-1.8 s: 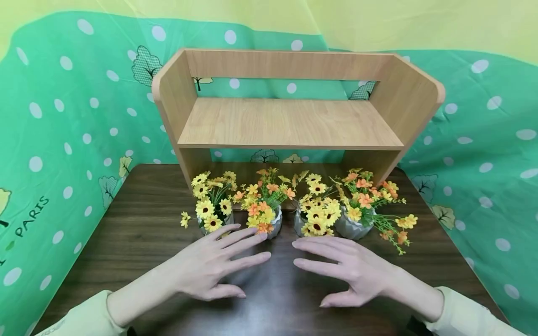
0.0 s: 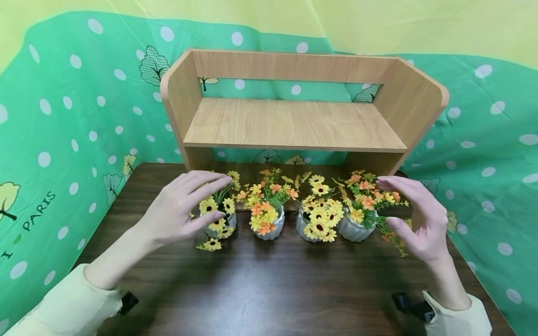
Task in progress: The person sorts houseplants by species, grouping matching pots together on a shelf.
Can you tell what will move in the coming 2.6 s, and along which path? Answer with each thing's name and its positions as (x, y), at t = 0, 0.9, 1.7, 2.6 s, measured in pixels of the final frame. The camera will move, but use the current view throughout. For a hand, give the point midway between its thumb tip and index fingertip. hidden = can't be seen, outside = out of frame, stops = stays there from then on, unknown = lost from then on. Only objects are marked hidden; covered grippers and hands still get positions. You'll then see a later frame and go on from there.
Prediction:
left hand: (234, 197) (189, 147) (171, 118) (174, 87)
right hand: (398, 199) (419, 188) (425, 188) (425, 193)

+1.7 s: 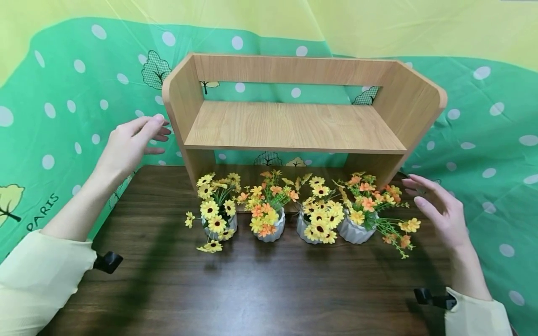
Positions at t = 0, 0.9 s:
left hand: (172, 121) (175, 90)

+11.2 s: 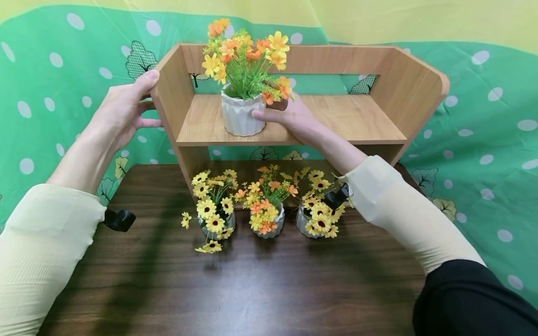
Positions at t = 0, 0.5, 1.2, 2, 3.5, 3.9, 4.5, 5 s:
right hand: (262, 98) (283, 99) (297, 114) (276, 165) (279, 217) (281, 220) (277, 215) (276, 214)

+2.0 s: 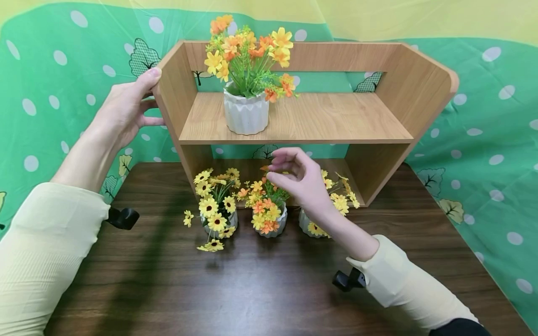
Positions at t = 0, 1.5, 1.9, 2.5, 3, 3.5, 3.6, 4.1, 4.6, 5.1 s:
white pot of orange and yellow flowers: (268, 203) (268, 203) (268, 203) (268, 201) (268, 201) (267, 200) (266, 200) (267, 192) (270, 189) (281, 187)
right hand: (279, 164) (282, 216) (283, 219) (280, 214) (279, 213) (279, 212) (278, 211) (276, 205) (279, 202) (294, 200)

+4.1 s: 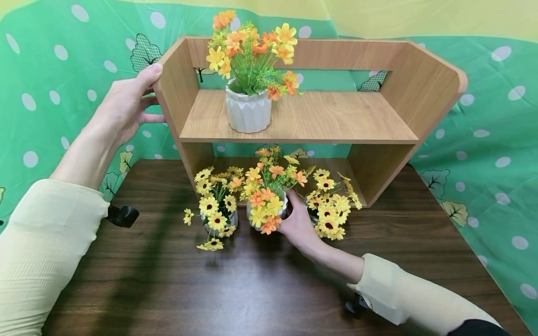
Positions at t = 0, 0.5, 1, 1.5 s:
white pot of orange and yellow flowers: (268, 192) (271, 188) (283, 187) hidden
right hand: (277, 204) (281, 202) (296, 201) unknown

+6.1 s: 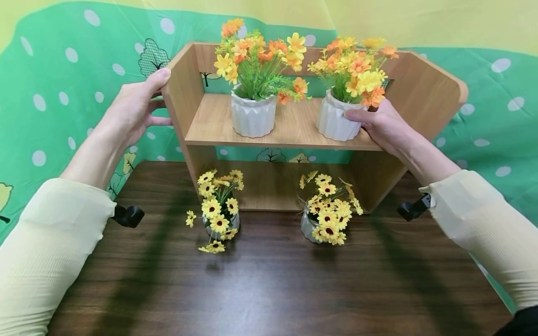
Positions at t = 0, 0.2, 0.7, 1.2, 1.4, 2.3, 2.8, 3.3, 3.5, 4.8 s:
right hand: (354, 96) (354, 96) (357, 99) (379, 105) (391, 109) (388, 162) (375, 184) (368, 198) (362, 204) unknown

